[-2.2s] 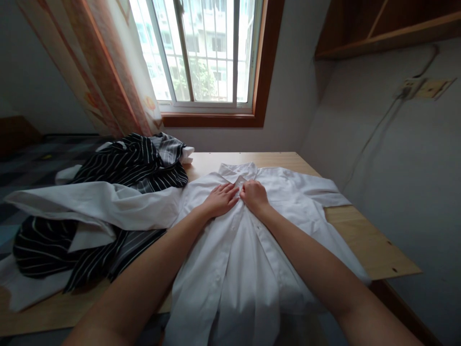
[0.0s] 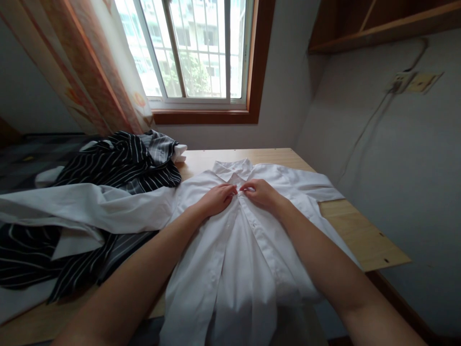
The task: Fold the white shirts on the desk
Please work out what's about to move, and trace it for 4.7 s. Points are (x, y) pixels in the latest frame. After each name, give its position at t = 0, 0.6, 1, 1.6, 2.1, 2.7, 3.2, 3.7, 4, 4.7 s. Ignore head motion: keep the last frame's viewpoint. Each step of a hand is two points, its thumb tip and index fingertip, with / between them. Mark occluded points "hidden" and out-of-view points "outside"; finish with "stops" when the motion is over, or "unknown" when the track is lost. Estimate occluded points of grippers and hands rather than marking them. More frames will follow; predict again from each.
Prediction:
left hand: (231, 196)/(239, 194) (232, 196)/(239, 190) (233, 196)/(238, 190) (232, 195)/(238, 189) (232, 195)/(238, 189) (230, 195)/(224, 183) (229, 189)/(228, 174) (227, 177)/(226, 180) (231, 168)/(229, 170) (233, 163)/(227, 172)
right hand: (246, 192)/(239, 191) (243, 185)/(240, 184) (239, 185)/(233, 176) (236, 179)/(234, 171) (235, 181)/(230, 176) (237, 179)/(229, 175) (239, 179)/(234, 179) (245, 177)/(239, 179) stops

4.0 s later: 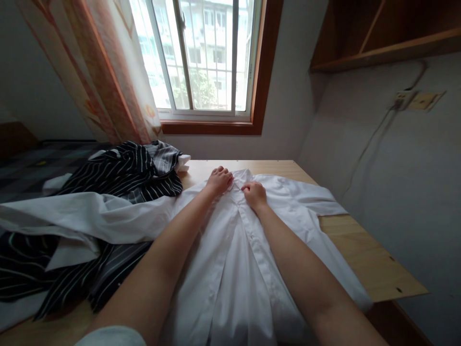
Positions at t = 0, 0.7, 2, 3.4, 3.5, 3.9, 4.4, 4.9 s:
white button-up shirt: (241, 234) (241, 233) (240, 237) (238, 221) (238, 220) (239, 212) stops
left hand: (233, 178)/(232, 180) (236, 174)/(229, 182) (222, 208)/(218, 197) (207, 212)/(208, 202) (209, 210)/(210, 200) (211, 204)/(212, 192) (228, 196)/(233, 196) (227, 198)/(229, 199)
right hand: (247, 188)/(242, 189) (246, 188)/(240, 188) (263, 198)/(258, 195) (264, 209)/(260, 199) (265, 214)/(261, 203) (262, 205)/(260, 196) (243, 204)/(244, 197) (246, 204)/(246, 200)

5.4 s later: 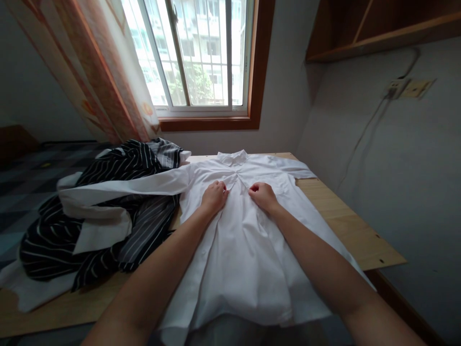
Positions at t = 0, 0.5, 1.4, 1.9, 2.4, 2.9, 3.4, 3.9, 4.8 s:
left hand: (227, 191)/(226, 190) (228, 191)/(225, 191) (241, 191)/(239, 195) (240, 190)/(239, 195) (241, 189)/(238, 194) (242, 190)/(238, 196) (241, 190)/(239, 197) (241, 187)/(236, 198) (238, 191)/(237, 195)
right hand: (251, 192)/(249, 193) (242, 191)/(242, 192) (246, 184)/(246, 187) (241, 189)/(242, 191) (242, 189)/(244, 191) (243, 190)/(245, 192) (242, 191)/(244, 191) stops

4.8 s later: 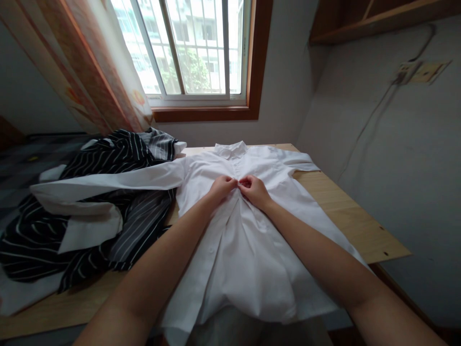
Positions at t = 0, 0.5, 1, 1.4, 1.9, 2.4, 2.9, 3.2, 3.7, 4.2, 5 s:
right hand: (238, 186)/(239, 184) (241, 185)/(239, 184) (242, 184)/(238, 186) (241, 191)/(233, 192) (246, 184)/(243, 183) (242, 183)/(241, 183) (243, 184)/(240, 184) stops

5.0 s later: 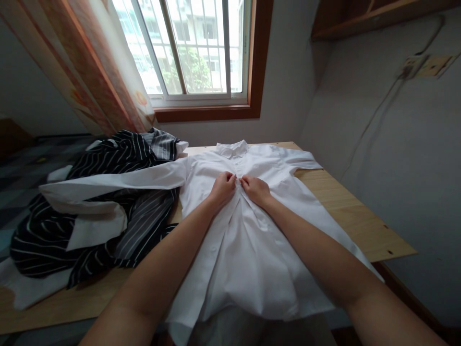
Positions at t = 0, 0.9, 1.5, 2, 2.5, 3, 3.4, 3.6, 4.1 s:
white button-up shirt: (241, 197) (241, 188) stops
left hand: (235, 176)/(235, 181) (229, 176)/(229, 171) (226, 176)/(231, 172) (243, 200)/(235, 184) (246, 208)/(237, 188) (242, 215)/(235, 189) (233, 219)/(232, 190) stops
right hand: (242, 179)/(241, 186) (250, 178)/(250, 172) (252, 175)/(250, 170) (252, 187)/(250, 181) (282, 205)/(277, 201) (279, 190)/(271, 190) (300, 187)/(295, 186) (287, 181)/(277, 176) (250, 214)/(254, 216)

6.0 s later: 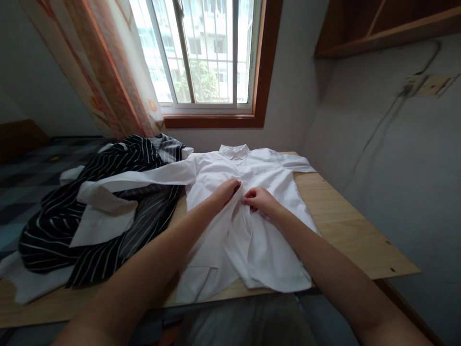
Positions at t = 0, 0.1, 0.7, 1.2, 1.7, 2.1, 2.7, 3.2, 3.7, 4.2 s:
left hand: (238, 185)/(238, 190) (241, 190)/(239, 195) (245, 199)/(242, 203) (245, 195)/(240, 199) (247, 195)/(241, 200) (246, 194)/(241, 199) (246, 194)/(241, 200) stops
right hand: (243, 203)/(246, 201) (244, 203)/(247, 203) (245, 192)/(249, 193) (244, 197)/(247, 195) (245, 197)/(248, 198) (249, 197)/(245, 197) (248, 197)/(245, 196) (248, 197)/(243, 197) (245, 195)/(245, 196) (243, 198)/(243, 197)

